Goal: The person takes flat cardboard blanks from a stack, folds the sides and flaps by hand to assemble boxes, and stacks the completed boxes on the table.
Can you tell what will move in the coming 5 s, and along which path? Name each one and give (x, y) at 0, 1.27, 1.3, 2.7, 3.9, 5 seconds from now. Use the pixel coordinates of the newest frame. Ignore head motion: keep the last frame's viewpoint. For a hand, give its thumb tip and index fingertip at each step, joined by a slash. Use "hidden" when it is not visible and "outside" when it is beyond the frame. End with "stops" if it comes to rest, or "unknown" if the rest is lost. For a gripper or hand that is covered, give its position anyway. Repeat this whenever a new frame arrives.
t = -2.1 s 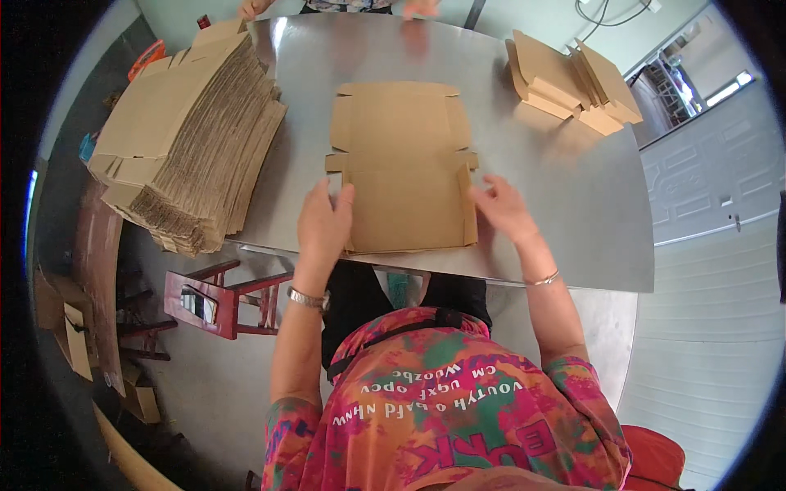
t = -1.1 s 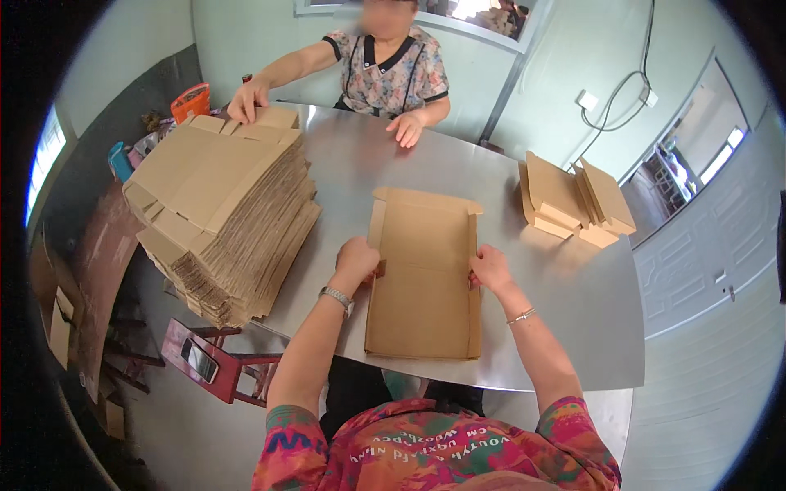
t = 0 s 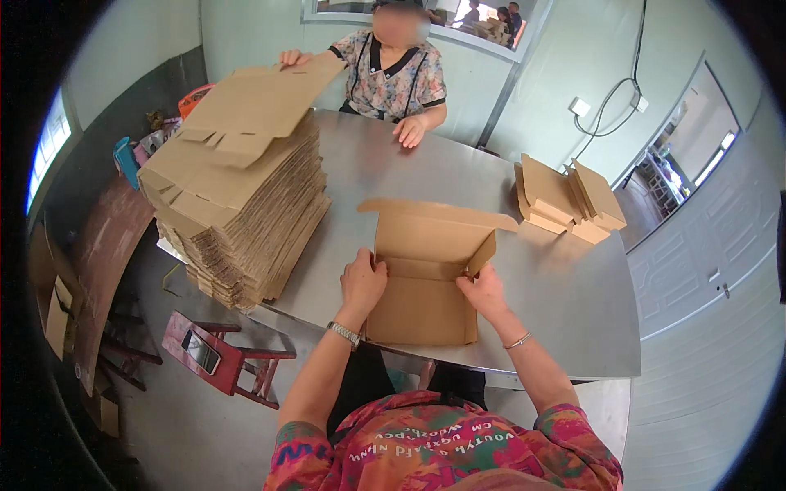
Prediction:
brown cardboard box blank: (425, 275) (415, 325) (414, 325) (415, 318) (394, 315) (626, 191)
left hand: (382, 263)/(370, 263) (378, 297)/(386, 274) (377, 296)/(387, 274) (355, 320)/(343, 297) (392, 363)/(385, 348) (407, 333)/(416, 327)
right hand: (461, 279)/(471, 260) (457, 310)/(456, 284) (456, 310)/(456, 285) (466, 308)/(465, 300) (461, 347)/(474, 321) (642, 223)/(639, 225)

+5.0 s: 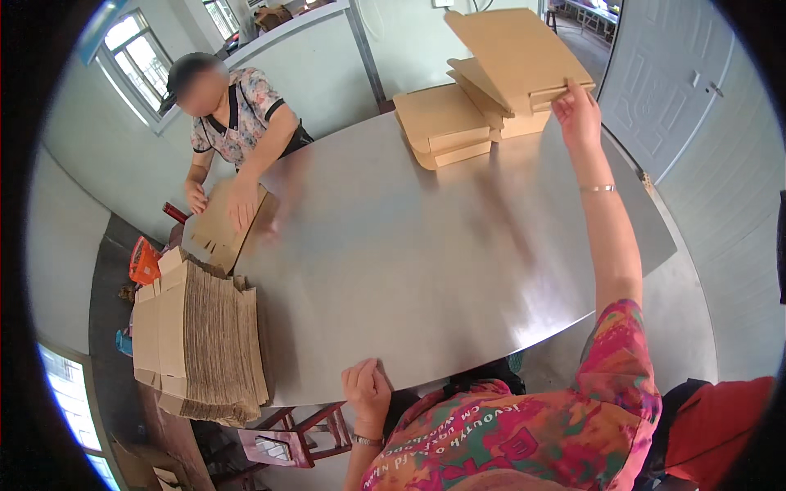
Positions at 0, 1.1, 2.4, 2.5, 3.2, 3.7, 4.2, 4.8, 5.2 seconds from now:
brown cardboard box blank: (521, 59) (502, 73) stops
left hand: (373, 369)/(375, 362) (354, 371)/(353, 364) unknown
right hand: (571, 83)/(569, 87) (438, 236)/(434, 226) unknown

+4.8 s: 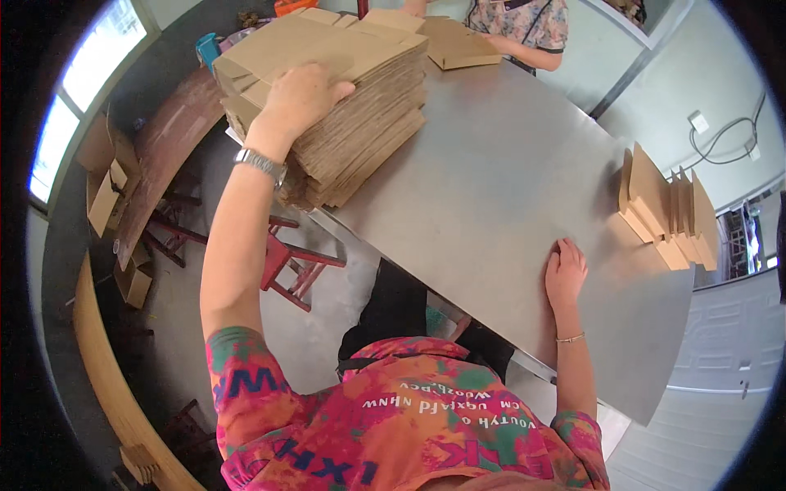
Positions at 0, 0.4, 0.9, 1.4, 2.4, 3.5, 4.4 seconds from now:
brown cardboard box blank: (313, 49) (311, 50) (308, 20) (310, 28) (534, 246) (516, 241) (524, 237)
left hand: (344, 87)/(322, 76) (331, 77)/(319, 68) (277, 40)/(275, 43) (255, 59)/(254, 58) (460, 290)/(470, 289) (446, 277)/(449, 265) (461, 274)/(460, 254)
right hand: (556, 255)/(560, 243) (556, 255)/(560, 243) (556, 255)/(560, 244) (555, 252)/(559, 241) (544, 332)/(548, 330) (547, 319)/(583, 305) (549, 303)/(570, 277)

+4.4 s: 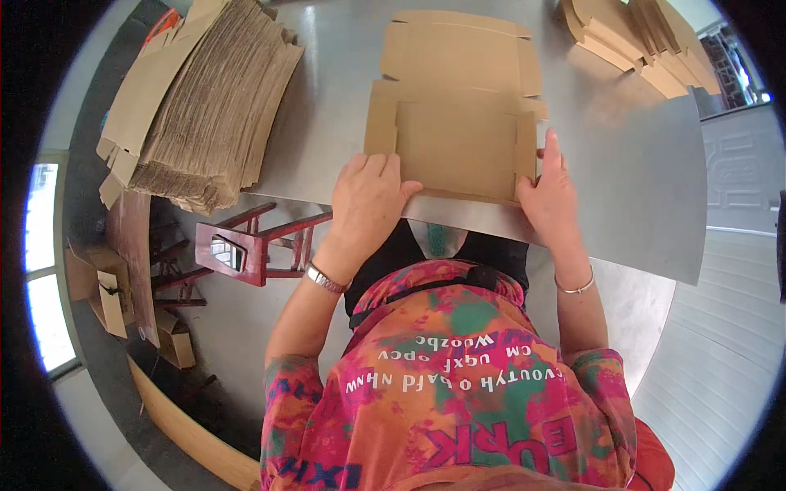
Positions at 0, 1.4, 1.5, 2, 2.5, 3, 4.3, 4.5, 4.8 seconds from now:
brown cardboard box blank: (457, 110) (458, 109) (460, 107) (451, 109) (452, 122) (458, 123) (442, 130) (437, 156) (433, 167)
left hand: (403, 185)/(392, 163) (390, 163)/(385, 157) (392, 161)/(386, 157) (392, 161)/(385, 152) (366, 114)/(355, 112) (384, 90)/(384, 99) (369, 139)/(369, 137) (364, 141)/(365, 139) (362, 143)/(366, 137)
right hand: (529, 175)/(542, 135) (518, 176)/(532, 162) (519, 173)/(534, 161) (528, 172)/(531, 166) (542, 114)/(554, 111) (520, 91)/(522, 99) (523, 143)/(524, 124) (517, 149)/(516, 134) (526, 140)/(519, 133)

